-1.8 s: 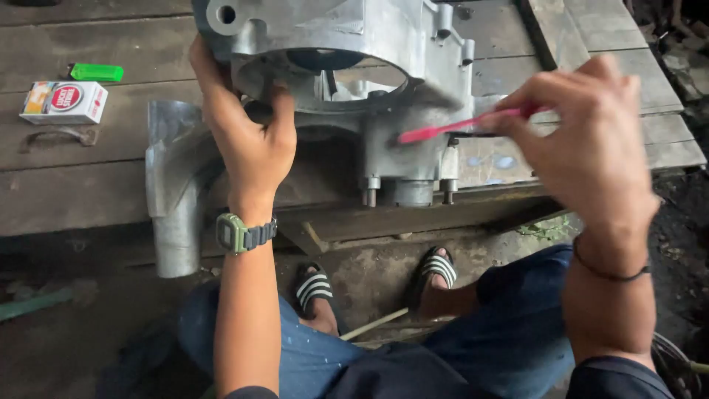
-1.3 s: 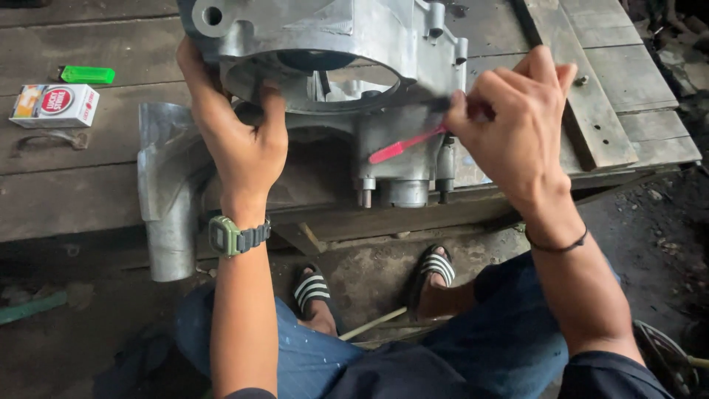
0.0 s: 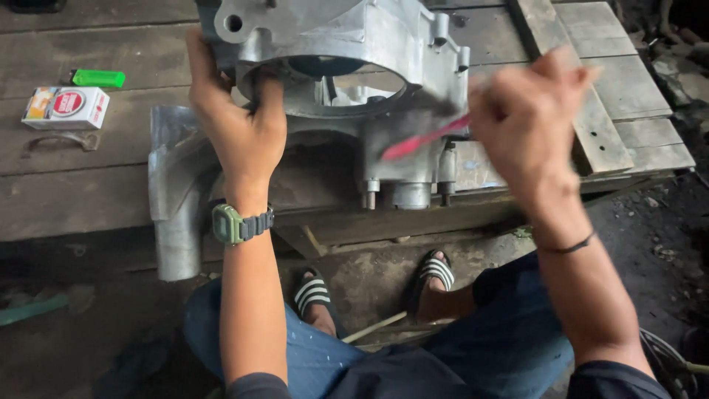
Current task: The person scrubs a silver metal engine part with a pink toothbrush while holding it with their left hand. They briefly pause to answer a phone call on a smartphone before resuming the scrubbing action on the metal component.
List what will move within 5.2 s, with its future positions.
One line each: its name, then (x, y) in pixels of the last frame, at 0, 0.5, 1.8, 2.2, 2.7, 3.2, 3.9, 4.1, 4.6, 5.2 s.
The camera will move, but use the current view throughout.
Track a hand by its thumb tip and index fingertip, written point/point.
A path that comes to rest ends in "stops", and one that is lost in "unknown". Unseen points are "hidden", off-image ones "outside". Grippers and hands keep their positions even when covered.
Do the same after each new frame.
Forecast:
pink toothbrush: (450, 130) (452, 116) (454, 128) (467, 114) (429, 158) (473, 116) (476, 120) (453, 139) (459, 128) (467, 121)
left hand: (259, 75)/(242, 48) (261, 74)/(247, 18) (266, 67)/(252, 20) (259, 76)/(256, 71) (259, 75)/(260, 51) (261, 78)/(258, 51) (274, 75)/(205, 32) (275, 75)/(206, 32) (293, 87)/(205, 45) (317, 84)/(225, 62)
right hand: (479, 84)/(488, 112) (493, 75)/(494, 94) (486, 80)/(489, 103) (515, 66)/(538, 95) (457, 111)/(474, 145) (518, 75)/(538, 112) (521, 81)/(529, 110) (486, 96)/(496, 123) (499, 91)/(507, 112) (501, 84)/(513, 115)

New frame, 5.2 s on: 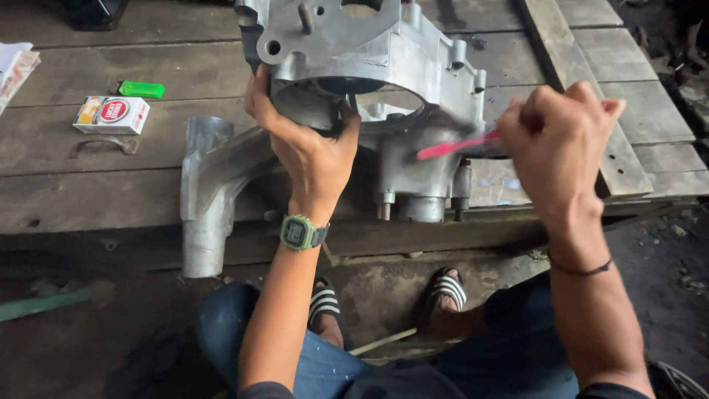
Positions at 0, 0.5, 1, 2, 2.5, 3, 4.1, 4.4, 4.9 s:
pink toothbrush: (483, 140) (451, 165) (476, 142) (492, 137) (448, 171) (492, 144) (457, 173) (466, 164) (465, 158)
left hand: (341, 101)/(261, 80) (342, 97)/(265, 79) (339, 95)/(262, 75) (336, 99)/(266, 77) (334, 100)/(261, 80) (327, 101)/(265, 78) (318, 104)/(262, 80) stops
right hand: (517, 106)/(528, 135) (483, 130)/(494, 157) (511, 113)/(524, 135) (531, 104)/(533, 132) (474, 134)/(489, 162) (528, 107)/(533, 133) (482, 134)/(499, 161) (493, 129)/(503, 152) (494, 120)/(507, 146)

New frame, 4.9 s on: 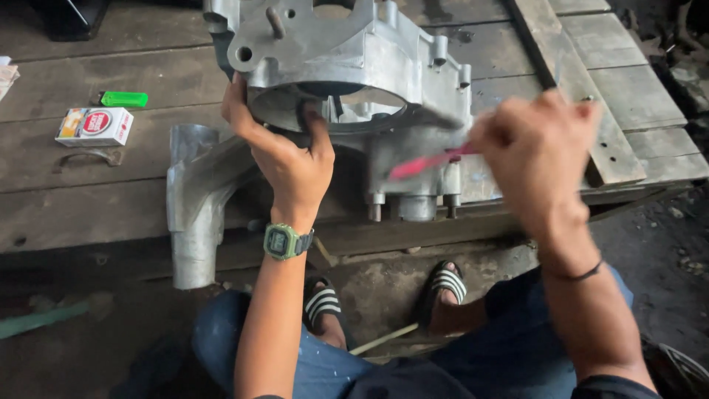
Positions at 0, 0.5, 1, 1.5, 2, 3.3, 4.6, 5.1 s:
pink toothbrush: (452, 154) (469, 148) (457, 168) (457, 187) (475, 158) (467, 160) (469, 156) (453, 174)
right hand: (479, 115)/(493, 140) (490, 153)/(512, 159) (494, 179)/(480, 180) (492, 200)/(482, 195) (517, 169)/(501, 175) (492, 173)/(486, 164) (498, 170)/(492, 167) (491, 185)/(470, 181)

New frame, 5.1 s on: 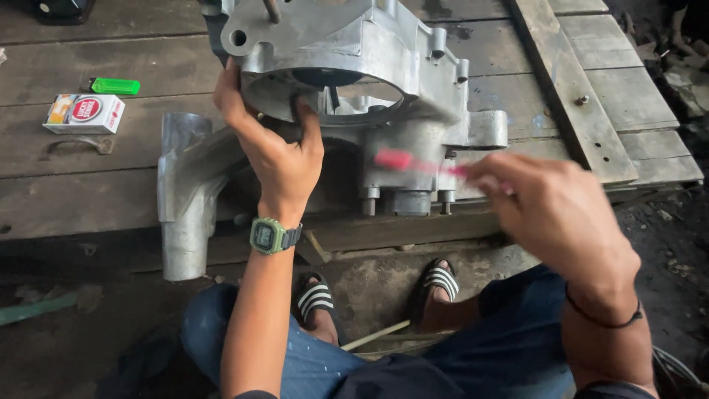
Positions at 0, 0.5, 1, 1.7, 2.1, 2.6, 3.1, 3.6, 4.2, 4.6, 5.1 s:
pink toothbrush: (448, 170) (435, 188) (453, 169) (432, 176) (431, 173) (462, 187) (438, 175) (466, 193) (461, 211) (448, 203) (457, 192)
black smartphone: (60, 10) (60, 10) (60, 10) (60, 10) (60, 10) (60, 10) (60, 10) (60, 10) outside outside outside
left hand: (295, 99)/(233, 74) (294, 98)/(231, 72) (297, 100)/(233, 72) (296, 98)/(236, 70) (296, 97)/(236, 72) (300, 99)/(239, 70) (299, 106)/(235, 68) outside outside (66, 2)/outside outside
right hand: (485, 181)/(464, 177) (467, 200)/(452, 191) (490, 180)/(471, 178) (457, 192)/(454, 186) (454, 189)/(449, 181) (491, 211)/(488, 194) (462, 194)/(464, 184) (496, 208)/(486, 195) (493, 222)/(472, 209) (472, 213)/(460, 206) (485, 209)/(473, 197)

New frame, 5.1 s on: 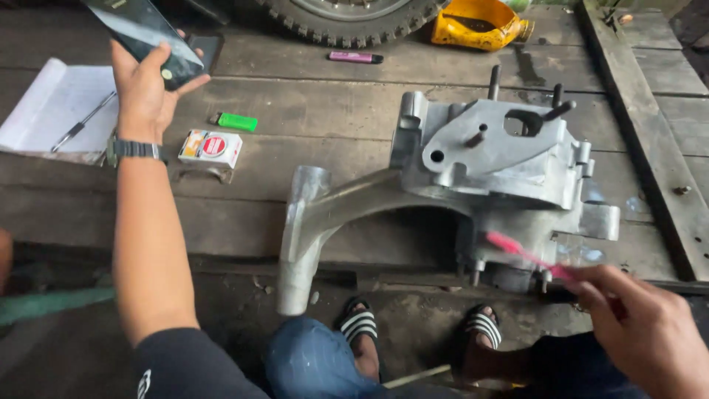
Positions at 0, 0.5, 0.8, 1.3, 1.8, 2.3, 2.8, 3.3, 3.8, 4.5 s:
pink toothbrush: (548, 266) (537, 269) (536, 270) (547, 264) (539, 271) (551, 267) (557, 267) (554, 272) (552, 276) (551, 281)
black smartphone: (146, 35) (140, 127) (142, 145) (165, 162) (164, 170) (171, 176) (175, 174) (173, 170) (167, 120) (224, 117)
left hand: (168, 46)/(149, 30) (192, 146)/(157, 99) (181, 145)/(162, 112) (186, 184)/(190, 131) (134, 157)/(197, 134) (134, 161)/(197, 142) (137, 160)/(203, 144) (134, 161)/(194, 142) (206, 145)/(165, 123) (250, 156)/(199, 110)
right hand: (578, 289)/(565, 275) (571, 298)/(559, 281) (569, 297)/(558, 282) (572, 287)/(564, 275) (567, 295)/(557, 279) (580, 290)/(567, 276) (587, 291)/(576, 279) (580, 291)/(573, 277) (580, 291)/(571, 280) (577, 299)/(569, 289)

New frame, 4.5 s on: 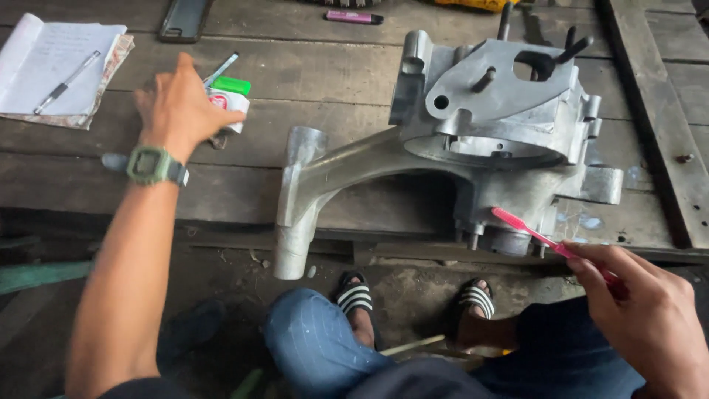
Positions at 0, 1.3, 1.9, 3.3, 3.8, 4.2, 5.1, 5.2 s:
pink toothbrush: (552, 244) (556, 244) (563, 249) (575, 234) (560, 235) (535, 250) (556, 237) (521, 255)
black smartphone: (216, 73) (230, 156) (244, 155) (265, 156) stops
left hand: (244, 118)/(189, 67) (196, 127)/(237, 133) (228, 141)/(233, 133) (536, 56)/(523, 46) (504, 117)/(462, 46) (482, 121)/(435, 67) (470, 141)/(408, 79) (470, 138)/(412, 77)
right hand: (577, 261)/(569, 251) (580, 256)/(575, 249) (587, 260)/(578, 251) (602, 260)/(585, 244) (581, 264)/(577, 242) (556, 278)/(551, 256) (576, 263)/(568, 243) (539, 282)/(537, 260)

